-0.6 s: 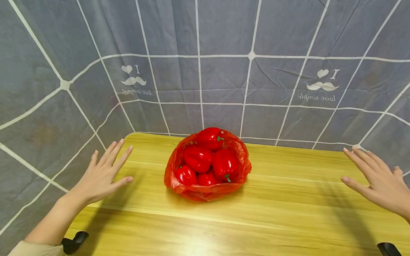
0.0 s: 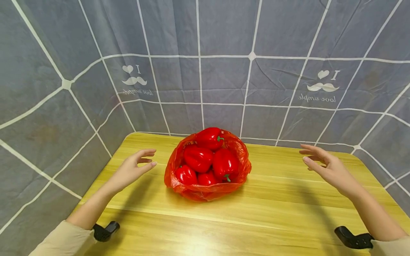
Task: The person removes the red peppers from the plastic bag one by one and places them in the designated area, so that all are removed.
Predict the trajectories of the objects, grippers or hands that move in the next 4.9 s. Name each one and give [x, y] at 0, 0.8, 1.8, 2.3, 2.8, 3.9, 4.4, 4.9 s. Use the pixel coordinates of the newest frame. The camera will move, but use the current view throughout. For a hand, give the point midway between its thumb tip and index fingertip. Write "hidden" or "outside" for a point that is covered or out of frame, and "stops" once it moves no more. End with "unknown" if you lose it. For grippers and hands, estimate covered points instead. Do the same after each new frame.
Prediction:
red bell pepper: [225, 164] [225, 164] [225, 165] [225, 165] [225, 166] [233, 156] [248, 146] [263, 145]
left hand: [153, 157] [170, 156] stops
right hand: [301, 153] [243, 153] [228, 157] [226, 158] [224, 159] [234, 147] [250, 138] [265, 136]

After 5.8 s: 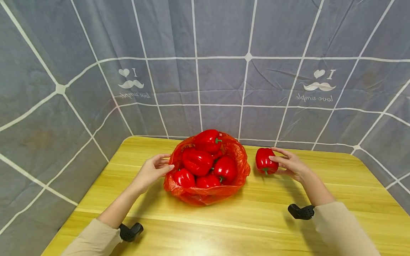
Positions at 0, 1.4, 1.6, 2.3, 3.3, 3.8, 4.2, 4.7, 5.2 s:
red bell pepper: [267, 161] [258, 152] stops
right hand: [268, 152] [262, 145] [262, 144] [266, 143] [266, 139] [255, 133] [244, 128] [231, 125] [217, 124]

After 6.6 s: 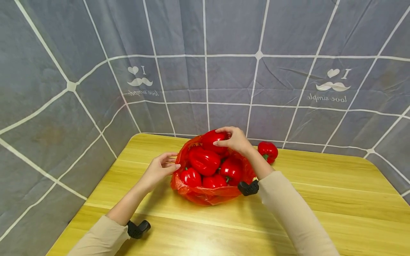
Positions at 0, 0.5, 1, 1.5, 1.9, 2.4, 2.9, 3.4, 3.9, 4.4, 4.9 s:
red bell pepper: [215, 141] [217, 140] [223, 140] [238, 138] [253, 139] [270, 140] [282, 147] [292, 155] [298, 163] [298, 167] [296, 164]
right hand: [213, 137] [216, 137] [224, 136] [240, 135] [255, 136] [274, 137] [286, 143] [295, 151] [300, 159] [300, 163] [298, 159]

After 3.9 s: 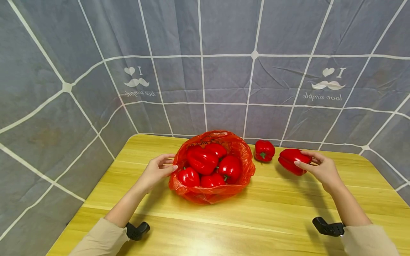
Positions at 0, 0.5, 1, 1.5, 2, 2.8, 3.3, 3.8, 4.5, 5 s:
red bell pepper: [295, 161] [295, 165] [293, 162] [289, 157] [285, 153] stops
right hand: [297, 158] [297, 161] [294, 158] [288, 153] [285, 149] [284, 147] [287, 144] [266, 147] [227, 156] [214, 158]

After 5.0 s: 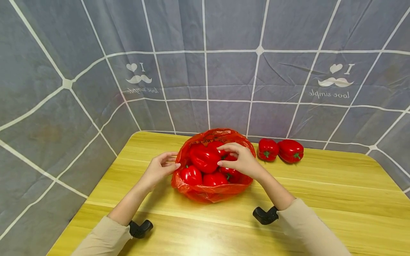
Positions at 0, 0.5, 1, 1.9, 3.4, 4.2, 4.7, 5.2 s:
red bell pepper: [205, 158] [205, 158] [205, 158] [207, 158] [237, 143] [252, 142] [262, 142] [276, 140]
right hand: [216, 157] [209, 157] [207, 158] [209, 155] [240, 140] [255, 139] [265, 138] [278, 137]

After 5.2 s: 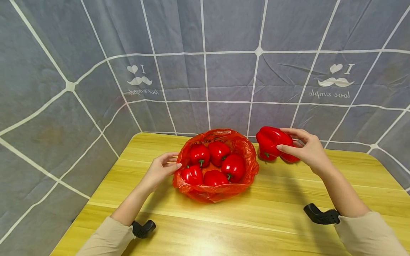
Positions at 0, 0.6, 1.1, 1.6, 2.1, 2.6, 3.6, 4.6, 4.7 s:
red bell pepper: [275, 141] [290, 144] [304, 146] [314, 151] [319, 157] [322, 165] [324, 168] [316, 156] [315, 156]
right hand: [277, 138] [294, 141] [307, 144] [316, 148] [321, 154] [322, 163] [326, 166] [318, 153] [317, 152]

